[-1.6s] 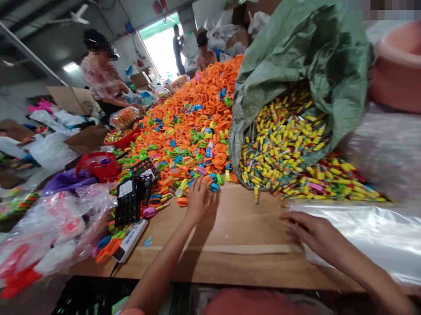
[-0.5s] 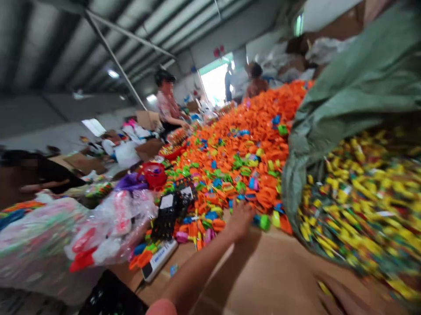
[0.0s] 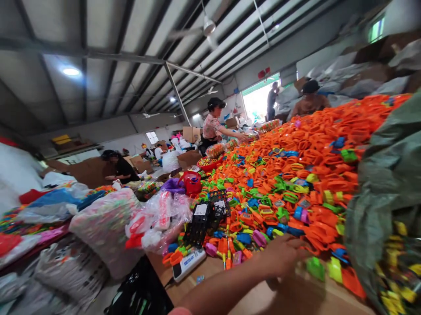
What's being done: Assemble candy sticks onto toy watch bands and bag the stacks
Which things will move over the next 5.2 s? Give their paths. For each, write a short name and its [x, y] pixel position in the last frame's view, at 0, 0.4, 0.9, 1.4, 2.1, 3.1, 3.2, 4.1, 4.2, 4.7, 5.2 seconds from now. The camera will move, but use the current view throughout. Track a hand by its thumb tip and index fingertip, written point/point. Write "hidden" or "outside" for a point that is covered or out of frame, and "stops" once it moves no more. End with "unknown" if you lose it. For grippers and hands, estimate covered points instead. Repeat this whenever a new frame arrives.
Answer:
green toy watch band: [316, 269] [325, 291] [351, 302] [354, 311] outside hidden hidden hidden hidden hidden hidden
orange toy watch band: hidden hidden [298, 252] [298, 252] [298, 252] [300, 256] [302, 260] outside outside [279, 266] hidden
yellow candy stick: hidden hidden hidden hidden hidden outside outside outside outside [304, 294] hidden
yellow toy watch band: [335, 270] [335, 270] [335, 270] [335, 270] [335, 270] [335, 270] [335, 270] [335, 270] [335, 270] [335, 270] [344, 282]
left hand: [295, 264]/[307, 258] [311, 282]/[311, 281] [339, 287]/[335, 291] outside outside [296, 259]/[302, 263] [302, 269]/[309, 272] outside outside [281, 279]/[288, 285] [337, 256]/[329, 267]

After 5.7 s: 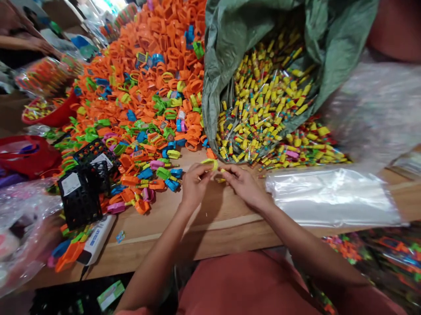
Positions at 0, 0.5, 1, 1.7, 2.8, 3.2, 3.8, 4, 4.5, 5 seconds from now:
yellow toy watch band: [210, 164] [213, 168] [214, 176] hidden hidden hidden hidden hidden hidden hidden
yellow candy stick: [222, 171] [220, 178] [221, 184] hidden hidden hidden hidden hidden hidden hidden
yellow toy watch band: [174, 154] [174, 154] [174, 154] [174, 155] [207, 168] [206, 176] hidden hidden hidden hidden
orange toy watch band: [211, 154] [211, 154] [211, 154] [211, 154] [211, 154] [211, 154] [211, 155] [209, 155] [210, 164] [213, 167]
yellow candy stick: [243, 173] [243, 173] [243, 173] [243, 173] [243, 173] [243, 173] [237, 172] [228, 170] [219, 172] [220, 174]
left hand: [212, 171]/[215, 169] [212, 179]/[220, 173] [211, 186]/[223, 183] [166, 155]/[175, 153] [205, 178]/[214, 173] [202, 184]/[212, 181] [211, 149]/[210, 156] [210, 157]/[211, 159] [212, 173]/[219, 170] [210, 175]/[220, 173]
right hand: [223, 173]/[218, 172] [225, 179]/[216, 174] [223, 182]/[222, 189] [220, 183]/[216, 182] [213, 180]/[211, 173] [213, 185]/[210, 181] [239, 175]/[234, 170] [230, 171]/[224, 169] [219, 174]/[214, 170] [220, 174]/[217, 177]

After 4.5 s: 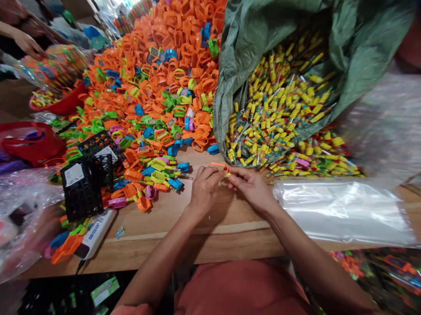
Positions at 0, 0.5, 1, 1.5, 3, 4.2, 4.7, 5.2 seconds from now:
orange toy watch band: [219, 166] [222, 169] [214, 174] hidden hidden hidden hidden hidden
yellow candy stick: [228, 175] [229, 178] [224, 184] hidden hidden hidden hidden hidden
blue toy watch band: [213, 149] [213, 149] [213, 149] [214, 148] [217, 172] hidden hidden hidden
yellow candy stick: hidden hidden hidden [238, 171] [228, 182] hidden hidden hidden
left hand: [219, 176]/[227, 173] [217, 178]/[228, 177] [206, 184]/[219, 182] [212, 149]/[216, 149] [211, 181]/[225, 180] [206, 126]/[205, 127] [184, 125]/[186, 133] [139, 107]/[138, 108]
right hand: [227, 177]/[222, 173] [228, 178]/[224, 180] [226, 180]/[219, 179] [239, 170]/[235, 170] [228, 180]/[221, 184] [240, 188]/[232, 187] [238, 187]/[235, 186] [239, 190]/[236, 190]

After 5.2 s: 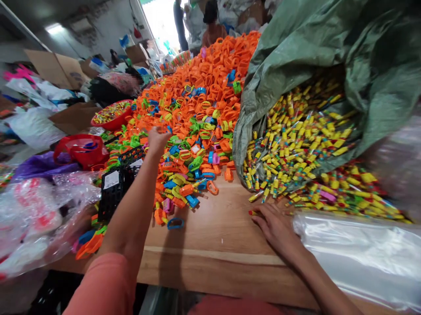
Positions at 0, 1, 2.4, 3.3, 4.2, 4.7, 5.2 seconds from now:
yellow candy stick: [253, 213] [241, 202] hidden hidden hidden hidden hidden
orange toy watch band: [212, 187] [212, 187] [212, 187] [230, 191] [212, 198] hidden hidden
yellow candy stick: hidden hidden hidden [243, 202] [218, 215] hidden hidden
left hand: [173, 130]/[172, 131] [233, 200]/[235, 196] [195, 177]/[200, 176] [231, 194]/[230, 194] [211, 204]/[208, 203] [209, 173]/[211, 173] [221, 171]/[213, 176]
right hand: [255, 215]/[252, 214] [239, 202]/[234, 198] [255, 201]/[244, 198] [240, 204]/[237, 197] [243, 221]/[239, 217] [266, 220]/[264, 222] unknown

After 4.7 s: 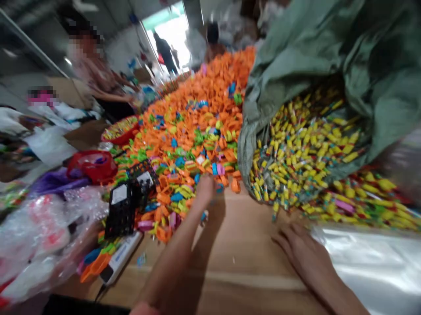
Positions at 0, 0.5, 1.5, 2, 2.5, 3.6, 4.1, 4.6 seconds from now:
orange toy watch band: hidden [223, 185] [245, 211] [193, 204] hidden hidden hidden hidden
yellow candy stick: hidden hidden [255, 223] [209, 210] hidden hidden hidden hidden
blue toy watch band: [222, 192] [222, 192] [222, 192] [222, 192] hidden [249, 208] [252, 214] hidden
yellow candy stick: hidden hidden hidden hidden [269, 213] [258, 222] [260, 229] hidden
left hand: [215, 187]/[218, 187] [228, 185]/[220, 190] [248, 217]/[242, 217] [197, 202]/[191, 201] [223, 191]/[224, 193] [244, 216]/[255, 217] [244, 222]/[257, 227] [189, 197]/[191, 194]

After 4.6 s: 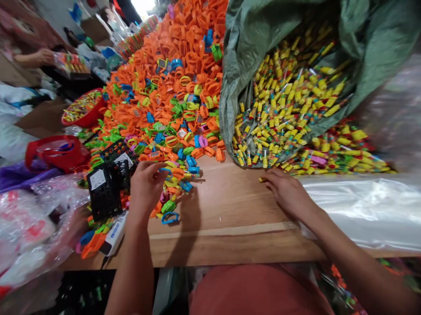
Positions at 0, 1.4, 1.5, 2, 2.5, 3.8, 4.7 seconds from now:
blue toy watch band: hidden [229, 171] [230, 173] [185, 176] hidden hidden hidden
yellow candy stick: [262, 179] [239, 180] [240, 181] [195, 184] hidden hidden hidden
orange toy watch band: hidden [203, 158] [203, 158] [203, 158] [204, 156] [230, 175] hidden
yellow candy stick: hidden hidden hidden hidden [278, 172] [241, 182] hidden
left hand: [169, 170]/[172, 167] [225, 180]/[235, 179] [226, 182]/[236, 181] [187, 179]/[193, 176] [203, 156]/[205, 156] [233, 179]/[227, 179] [175, 161]/[171, 162]
right hand: [265, 181]/[258, 182] [238, 183]/[233, 183] [238, 183]/[234, 183] [264, 178]/[260, 179] [273, 174]/[278, 174] [239, 185]/[232, 178] [257, 179]/[249, 180]

